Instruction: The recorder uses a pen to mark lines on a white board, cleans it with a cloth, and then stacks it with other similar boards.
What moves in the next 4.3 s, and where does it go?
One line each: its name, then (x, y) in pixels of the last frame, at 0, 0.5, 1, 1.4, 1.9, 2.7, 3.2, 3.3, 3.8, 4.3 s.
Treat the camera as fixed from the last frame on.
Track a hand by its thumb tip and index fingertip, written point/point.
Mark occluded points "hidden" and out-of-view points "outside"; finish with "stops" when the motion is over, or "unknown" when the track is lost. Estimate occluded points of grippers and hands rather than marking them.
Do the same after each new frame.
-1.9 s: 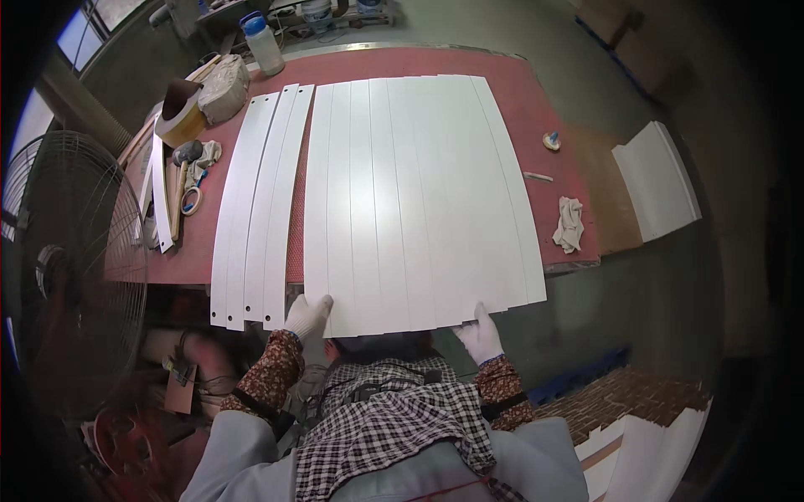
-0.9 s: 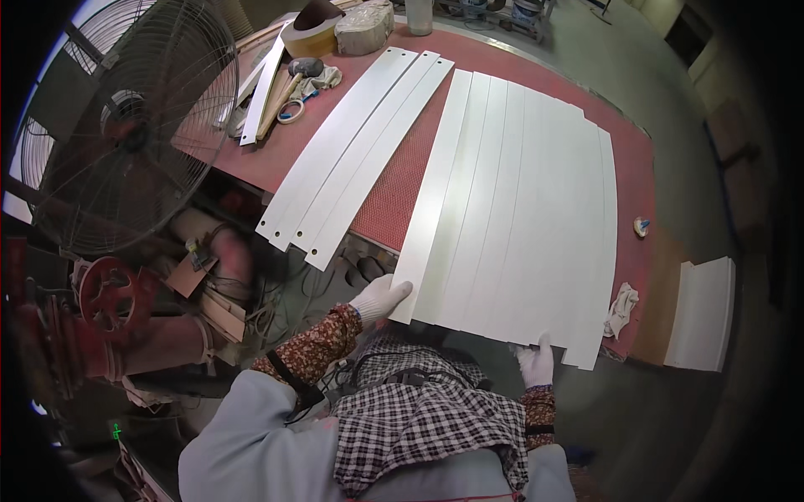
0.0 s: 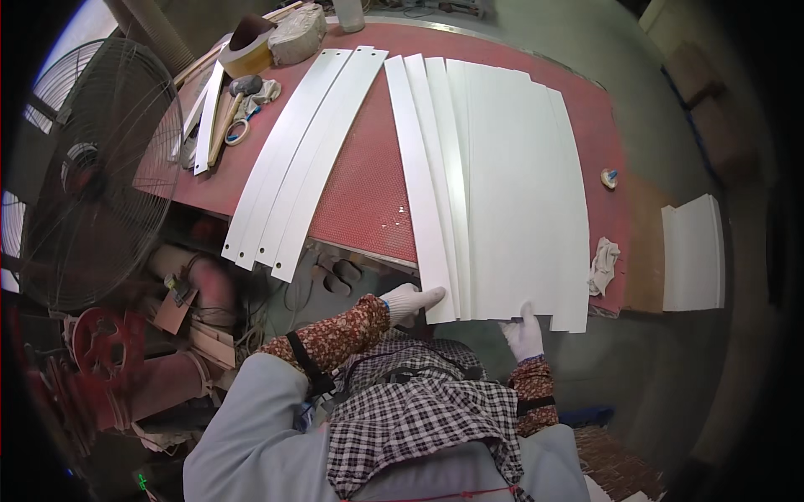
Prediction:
bunch of five white slats: (442, 182) (451, 179) (412, 186) (387, 184) (416, 194) (413, 201) (399, 197) (398, 198) (402, 197) (407, 200)
left hand: (446, 290)/(438, 292) (479, 289)/(482, 288) (379, 280)/(415, 285) (372, 283)/(401, 293) (378, 291)/(393, 292) (370, 307)/(370, 298) (337, 286)/(345, 293) (314, 271)/(330, 287) (328, 287)/(323, 286) (313, 284)/(329, 288)
right hand: (529, 301)/(515, 297) (529, 301)/(513, 295) (471, 293)/(464, 300) (394, 278)/(389, 293) (395, 278)/(395, 277) (418, 286)/(429, 279) (408, 290)/(425, 279) (409, 289)/(429, 278) (434, 295)/(448, 283) (444, 296)/(454, 290)

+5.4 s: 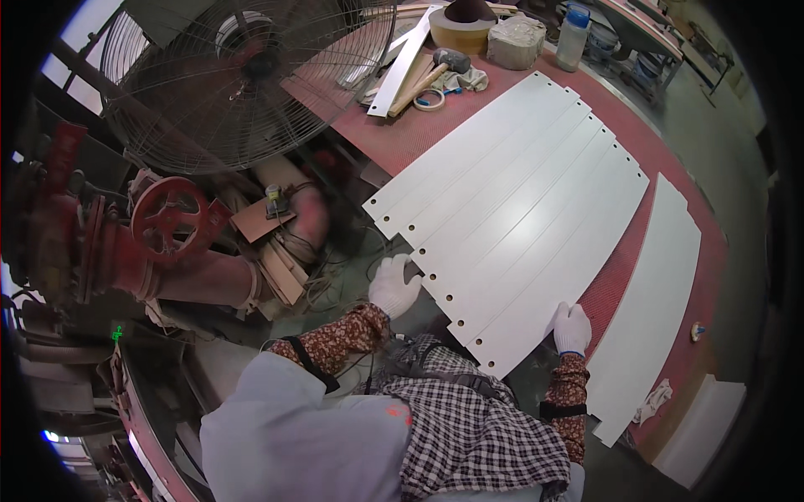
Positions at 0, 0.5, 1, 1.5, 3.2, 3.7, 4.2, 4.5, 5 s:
set of four white slats: (467, 163) (470, 160) (468, 162) (468, 162) (459, 183) (458, 188) (452, 176) (456, 169) (461, 169)
left hand: (418, 280)/(405, 258) (406, 247)/(411, 230) (403, 251)/(406, 234) (400, 189)/(387, 176) (409, 306)/(408, 281) (410, 307)/(407, 281) (409, 308)/(405, 280) (402, 279)/(400, 252) (383, 241)/(381, 218)
right hand: (564, 303)/(568, 318) (565, 304)/(569, 317) (567, 305)/(571, 319) (570, 306)/(573, 321) (509, 376)/(503, 384) (510, 377)/(501, 384) (509, 372)/(504, 380) (516, 371)/(510, 380) (518, 369)/(510, 380)

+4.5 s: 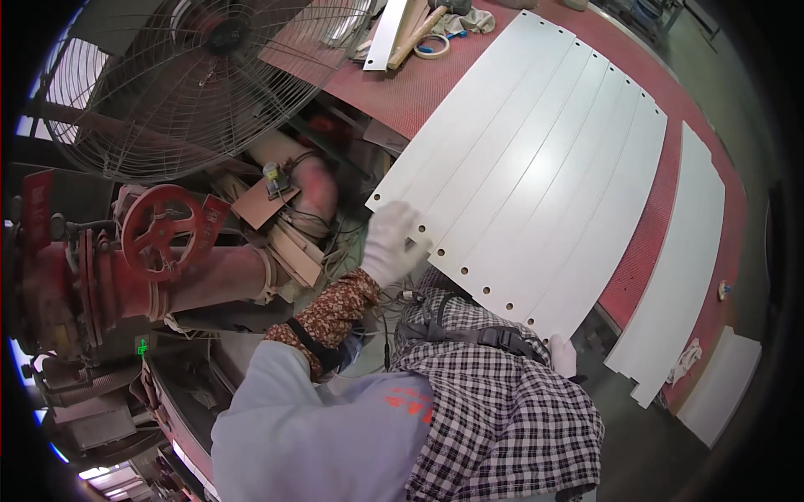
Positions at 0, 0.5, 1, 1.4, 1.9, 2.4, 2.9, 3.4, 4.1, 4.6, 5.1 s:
bunch of five white slats: (568, 188) (575, 192) (576, 192) (576, 193) (573, 191) (573, 189) (565, 204) (578, 200) (590, 195) stops
second bunch of white slats: (682, 261) (682, 261) (682, 261) (682, 261) (682, 261) (682, 261) (682, 261) (682, 261) (682, 261) (679, 280) (677, 281)
set of four white slats: (475, 123) (481, 122) (478, 125) (476, 128) (476, 122) (478, 128) (476, 144) (493, 125) (508, 114) stops
left hand: (429, 252)/(423, 222) (402, 211)/(396, 185) (421, 264)/(422, 232) (424, 263)/(419, 231) (393, 249)/(386, 205) (391, 238)/(395, 216) (384, 238)/(384, 215) (376, 229)/(379, 206) (588, 343)/(578, 329) (611, 346)/(598, 352) (630, 355)/(610, 353)
right hand: (554, 334)/(548, 343) (556, 332)/(548, 344) (555, 332)/(548, 343) (557, 332)/(548, 340) (555, 333)/(548, 346) (555, 339)/(548, 348) (549, 334)/(540, 339) (540, 330)/(529, 337) (634, 411)/(629, 413) (640, 381)/(629, 378) (638, 380)/(623, 376)

